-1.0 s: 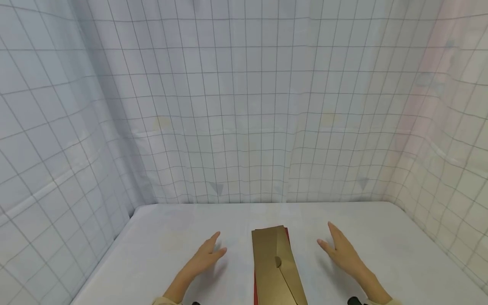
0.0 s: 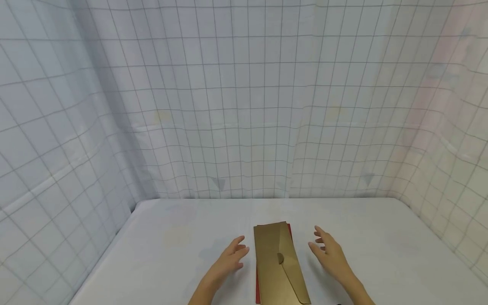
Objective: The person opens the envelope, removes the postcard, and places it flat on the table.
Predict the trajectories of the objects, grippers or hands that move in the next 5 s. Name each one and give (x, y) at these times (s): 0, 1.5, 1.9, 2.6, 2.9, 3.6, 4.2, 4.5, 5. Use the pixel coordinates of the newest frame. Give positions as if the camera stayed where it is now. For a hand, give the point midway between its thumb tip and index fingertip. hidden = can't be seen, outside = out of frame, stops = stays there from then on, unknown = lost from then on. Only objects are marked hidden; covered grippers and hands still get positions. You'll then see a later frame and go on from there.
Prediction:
gold envelope: (278, 260) (276, 261) (275, 258) (274, 253) stops
left hand: (240, 241) (244, 245) (246, 246) (253, 245) stops
right hand: (304, 234) (284, 252) (283, 250) (282, 245) (281, 244) (275, 249) (276, 244) (280, 240) (283, 236)

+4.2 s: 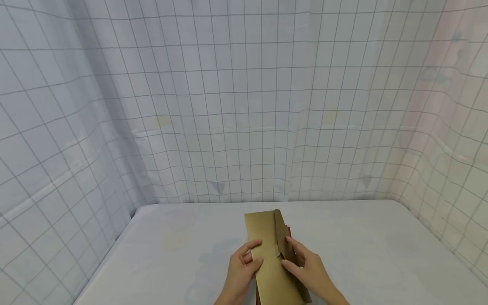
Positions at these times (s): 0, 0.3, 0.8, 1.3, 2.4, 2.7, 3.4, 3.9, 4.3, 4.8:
gold envelope: (273, 254) (272, 253) (272, 253) (273, 253) (274, 250) (275, 250) (277, 251) (280, 254) (283, 259) (284, 261)
left hand: (255, 248) (254, 247) (253, 247) (252, 246) (251, 244) (252, 244) (254, 244) (258, 248) (262, 251) (263, 254)
right hand: (275, 247) (279, 242) (282, 238) (288, 234) (293, 234) (291, 239) (286, 241) (286, 239) (282, 243) (281, 248)

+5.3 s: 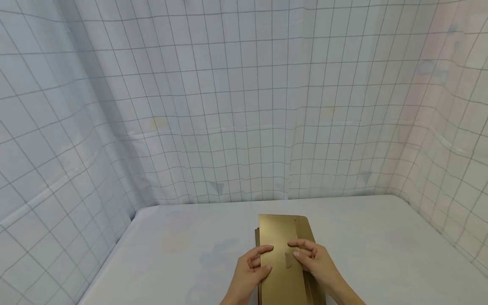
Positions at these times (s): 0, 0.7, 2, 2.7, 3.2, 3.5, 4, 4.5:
gold envelope: (286, 260) (286, 260) (280, 258) (278, 257) (276, 257) (275, 256) (273, 256) (270, 255)
left hand: (264, 255) (264, 256) (259, 251) (257, 250) (255, 249) (254, 248) (251, 248) (249, 246)

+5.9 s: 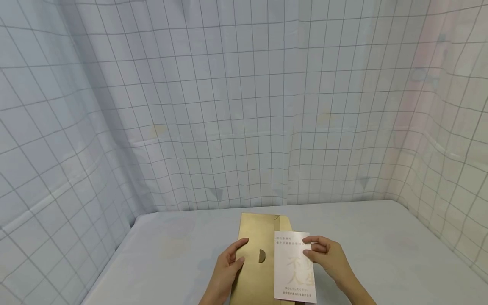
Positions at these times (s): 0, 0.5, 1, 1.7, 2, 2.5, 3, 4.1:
gold envelope: (261, 257) (258, 256) (252, 255) (238, 251) (235, 250) (225, 250) (217, 251) (207, 257)
white postcard with gold characters: (294, 265) (297, 263) (302, 259) (311, 255) (316, 252) (328, 248) (335, 247) (349, 249)
left hand: (239, 247) (235, 246) (229, 244) (216, 241) (212, 240) (202, 241) (193, 243) (185, 249)
right hand: (296, 245) (299, 242) (304, 239) (312, 235) (317, 233) (330, 231) (337, 230) (349, 236)

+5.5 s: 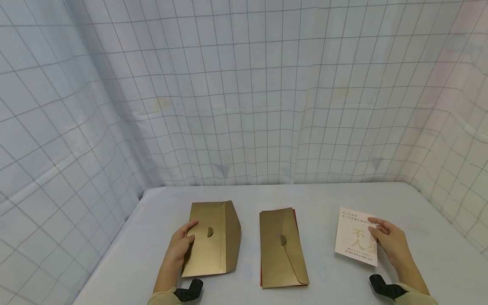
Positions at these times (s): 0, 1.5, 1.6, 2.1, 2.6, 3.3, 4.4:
left hand: (188, 228) (189, 227) (190, 227) (207, 223) (225, 227) (244, 229) (254, 230)
right hand: (360, 224) (368, 226) (368, 226) (366, 223) (352, 217) (324, 220) (293, 227)

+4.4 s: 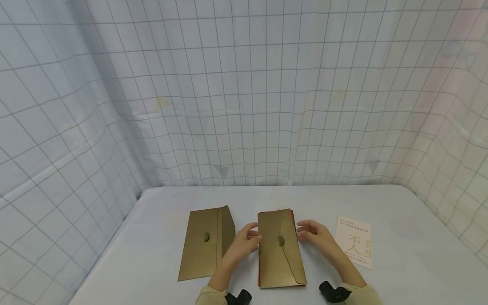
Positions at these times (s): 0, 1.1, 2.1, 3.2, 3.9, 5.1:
gold envelope: (280, 246) (279, 241) (276, 234) (271, 233) (269, 229) (270, 228)
left hand: (252, 230) (253, 227) (259, 223) (253, 221) (248, 220) (248, 219)
right hand: (291, 228) (285, 227) (273, 225) (277, 220) (285, 211) (288, 212)

